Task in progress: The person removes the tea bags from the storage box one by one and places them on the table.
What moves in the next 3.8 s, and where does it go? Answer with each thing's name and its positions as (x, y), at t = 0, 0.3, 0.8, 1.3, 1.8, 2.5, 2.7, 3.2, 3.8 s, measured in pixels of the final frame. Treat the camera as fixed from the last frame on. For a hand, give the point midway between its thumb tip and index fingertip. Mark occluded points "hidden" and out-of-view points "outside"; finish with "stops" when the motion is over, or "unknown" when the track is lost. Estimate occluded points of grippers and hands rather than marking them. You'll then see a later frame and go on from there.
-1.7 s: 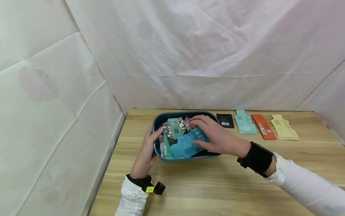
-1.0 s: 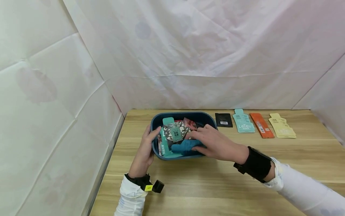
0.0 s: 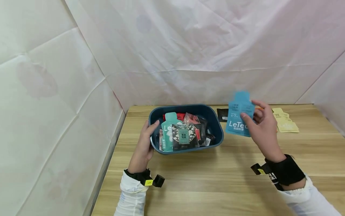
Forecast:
blue LeTea packet: (240, 115) (242, 135) (233, 140) (229, 139) (228, 132) (228, 132) (228, 132) (228, 132) hidden
black floral tea packet with green label: (184, 136) (184, 136) (184, 136) (184, 136) (184, 136) (181, 136) (181, 136) (182, 137) (203, 127)
right hand: (249, 108) (247, 126) (236, 133) (235, 131) (228, 105) (181, 130) (181, 131) (183, 133) (208, 125)

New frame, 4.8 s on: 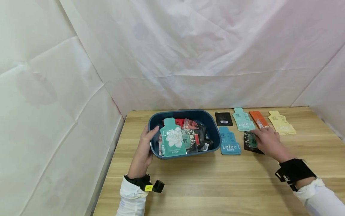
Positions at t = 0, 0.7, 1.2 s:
black floral tea packet with green label: (253, 142) (248, 143) (246, 148)
right hand: (255, 136) (251, 134) (228, 120)

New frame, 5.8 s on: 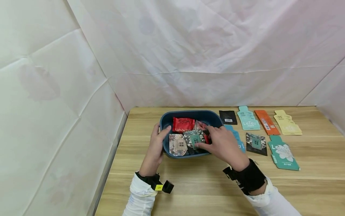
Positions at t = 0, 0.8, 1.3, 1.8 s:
black floral tea packet with green label: (195, 141) (195, 140) (199, 134) (215, 131)
right hand: (201, 138) (198, 135) (203, 136) (223, 133)

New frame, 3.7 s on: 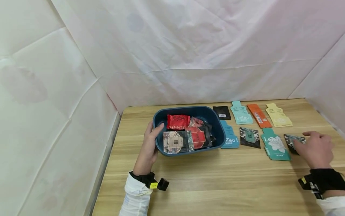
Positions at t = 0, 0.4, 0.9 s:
right hand: (305, 140) (280, 128) (237, 113)

